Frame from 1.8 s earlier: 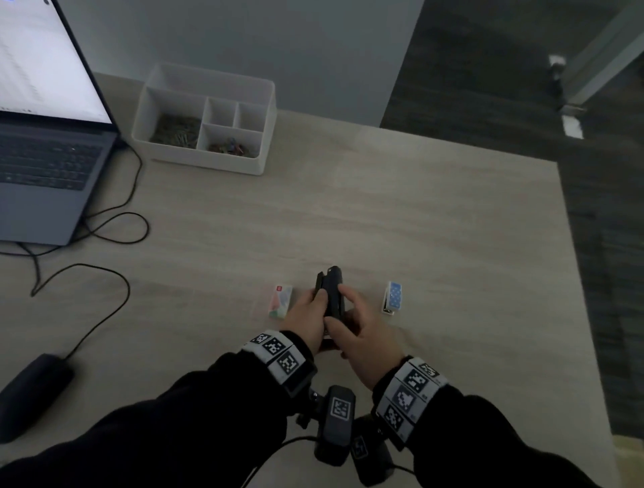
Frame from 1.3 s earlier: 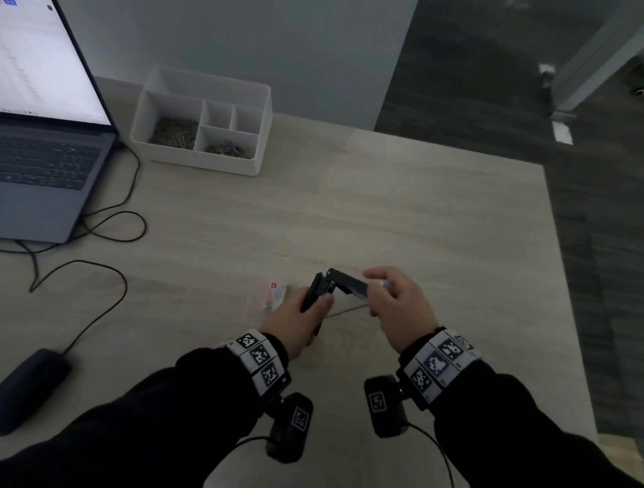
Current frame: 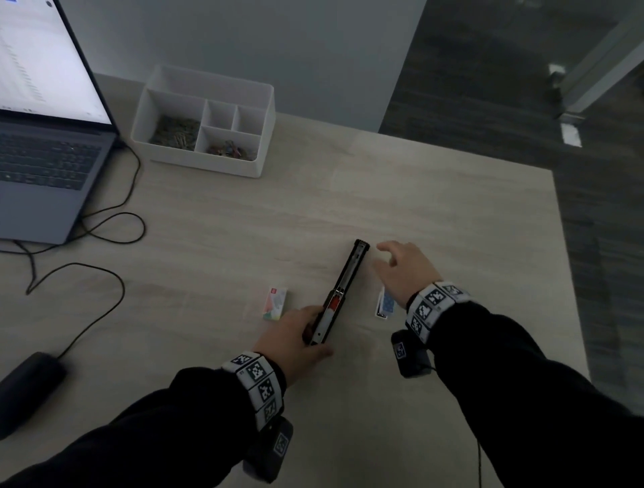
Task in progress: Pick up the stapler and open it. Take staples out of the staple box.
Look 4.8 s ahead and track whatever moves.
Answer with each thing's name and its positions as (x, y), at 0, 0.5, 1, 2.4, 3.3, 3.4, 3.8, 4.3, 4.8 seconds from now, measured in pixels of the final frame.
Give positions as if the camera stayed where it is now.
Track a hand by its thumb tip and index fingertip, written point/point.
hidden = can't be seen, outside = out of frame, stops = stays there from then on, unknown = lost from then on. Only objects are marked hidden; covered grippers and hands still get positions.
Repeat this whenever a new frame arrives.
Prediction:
white and pink staple box: (275, 303) (275, 303) (275, 303) (291, 312) (346, 356) (346, 356) (344, 363) (339, 361) (338, 363)
blue staple box: (385, 304) (356, 332) (368, 349) (351, 342) (370, 351) stops
left hand: (335, 344)/(326, 304) (343, 329)/(348, 315) (346, 355)/(362, 349) (294, 327)/(294, 290) (329, 358)/(345, 342) (324, 358)/(343, 345) (337, 359)/(337, 352) stops
right hand: (375, 256)/(377, 245) (356, 336)/(357, 318) (391, 325)/(384, 336) (366, 327)/(359, 321) (371, 358)/(371, 340) (376, 360)/(373, 345) (379, 357)/(377, 354) (360, 353)/(362, 354) (356, 352)/(362, 358)

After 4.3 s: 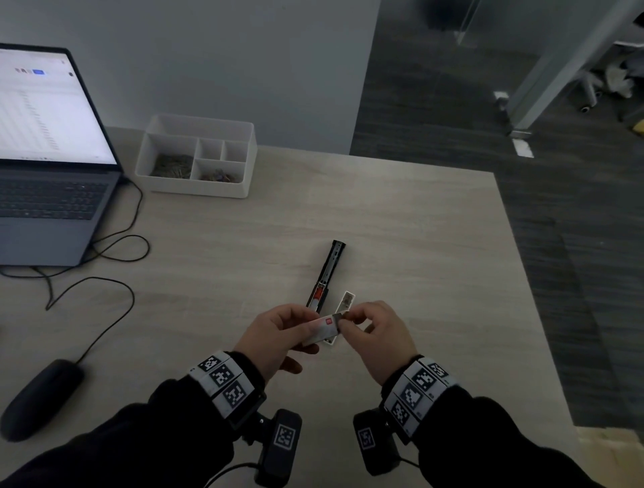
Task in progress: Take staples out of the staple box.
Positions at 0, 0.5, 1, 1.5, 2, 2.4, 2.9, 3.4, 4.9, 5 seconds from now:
white and pink staple box: (323, 328) (323, 328) (324, 330) (326, 328) (327, 328) (327, 331) (318, 329) (276, 315) (275, 301) (275, 301)
strip of metal staples: hidden hidden hidden hidden hidden (341, 323) (336, 324) (340, 315) (327, 323) (328, 323)
left hand: (319, 321)/(320, 318) (322, 322)/(321, 319) (318, 325)/(319, 321) (322, 323)/(322, 320) (321, 323)/(323, 319) (321, 326)/(322, 320) (313, 323)/(314, 318) (268, 314)/(270, 310) (316, 316)/(324, 317) (322, 320)/(326, 320)
right hand: (341, 320)/(342, 320) (337, 317)/(342, 324) (342, 322)/(340, 326) (343, 320)/(342, 324) (344, 325)/(342, 327) (340, 328)/(341, 330) (340, 325)/(341, 326) (339, 316)/(338, 317) (325, 333)/(330, 325) (324, 334)/(328, 326)

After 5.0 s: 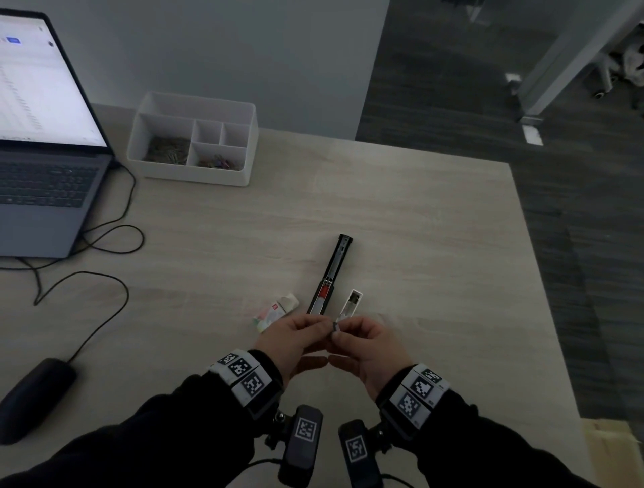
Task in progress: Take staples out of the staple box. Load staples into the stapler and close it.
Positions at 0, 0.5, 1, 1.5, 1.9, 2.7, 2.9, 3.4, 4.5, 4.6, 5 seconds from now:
strip of metal staples: (335, 326) (307, 324) (306, 325) (305, 325) (313, 319) hidden hidden hidden (305, 313) (303, 311) (324, 285)
left hand: (329, 324)/(334, 323) (304, 316)/(303, 317) (302, 316)/(301, 318) (302, 316)/(300, 316) (310, 316)/(307, 316) (292, 314)/(288, 313) (290, 315)/(286, 313) (289, 315)/(285, 314) (301, 308)/(303, 312) (301, 305)/(304, 312) (310, 326)/(303, 305)
right hand: (331, 338)/(335, 329) (355, 326)/(356, 320) (346, 326)/(334, 321) (350, 325)/(332, 323) (315, 322)/(318, 322) (320, 301)/(322, 307) (316, 302)/(319, 308) (313, 303)/(316, 309) (307, 314)/(303, 309) (306, 312)/(304, 310) (327, 282)/(327, 286)

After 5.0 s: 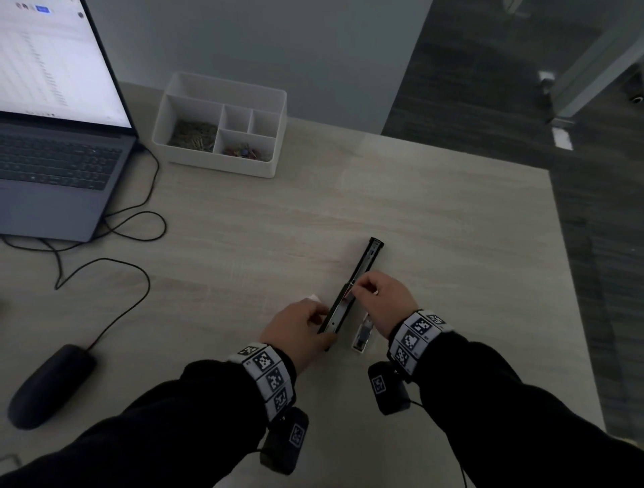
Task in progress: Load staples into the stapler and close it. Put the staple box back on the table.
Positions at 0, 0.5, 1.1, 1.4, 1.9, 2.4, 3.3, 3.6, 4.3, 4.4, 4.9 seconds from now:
black stapler: (349, 293) (349, 292) (350, 292) (349, 291) (351, 285) (339, 314) (355, 311) (359, 313) (364, 326) stops
blue staple box: (363, 333) (363, 333) (363, 333) (363, 333) (363, 333) (363, 333) (387, 334) (392, 351) (387, 381) (388, 382) (393, 390)
left hand: (335, 332)/(328, 309) (334, 335)/(334, 311) (333, 334)/(334, 313) (333, 334)/(333, 313) (333, 334)/(336, 319) (346, 354)/(336, 341) (347, 334)/(338, 320) (350, 331)/(332, 316) (326, 356)/(327, 361) (329, 360)/(328, 364) (359, 402)/(369, 383)
right hand: (355, 286)/(354, 292) (349, 291)/(347, 296) (367, 269)/(362, 275) (372, 264)/(383, 251) (361, 252)/(367, 255) (346, 325)/(340, 303) (375, 303)/(376, 303) (376, 334)/(382, 326) (380, 355)/(382, 352) (383, 361)/(385, 357) (376, 390)/(378, 369)

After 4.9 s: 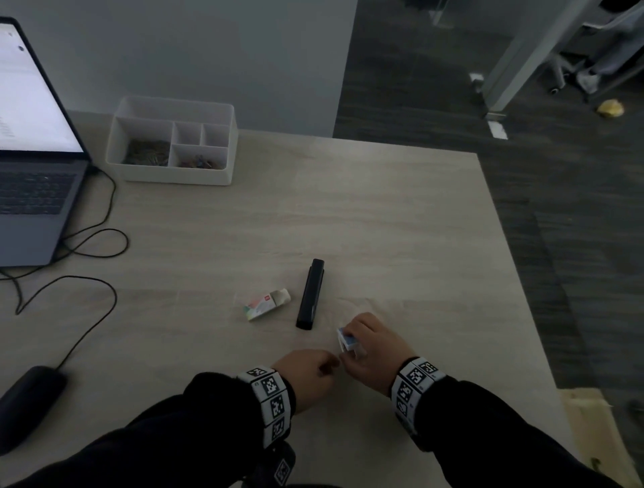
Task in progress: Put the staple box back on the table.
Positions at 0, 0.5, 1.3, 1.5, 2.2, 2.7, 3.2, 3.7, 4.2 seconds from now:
white and pink staple box: (266, 304) (266, 304) (268, 288) (283, 285) (317, 321) (322, 320) (325, 319) (328, 317) (353, 313)
blue staple box: (347, 341) (344, 310) (344, 298) stops
left hand: (330, 372)/(339, 355) (277, 327)/(280, 330) (273, 299)/(269, 282) (290, 297)/(287, 280) (330, 335)/(335, 304) (337, 330)/(336, 302) (337, 333)/(341, 299) (341, 325)/(351, 303) (341, 302)/(339, 293)
right hand: (343, 357)/(345, 340) (341, 319)/(345, 310) (341, 305)/(346, 297) (337, 298)/(338, 292) (336, 315)/(335, 304) (341, 315)/(340, 317) (344, 314)/(345, 317) (344, 312)/(340, 316) (341, 326)/(345, 307)

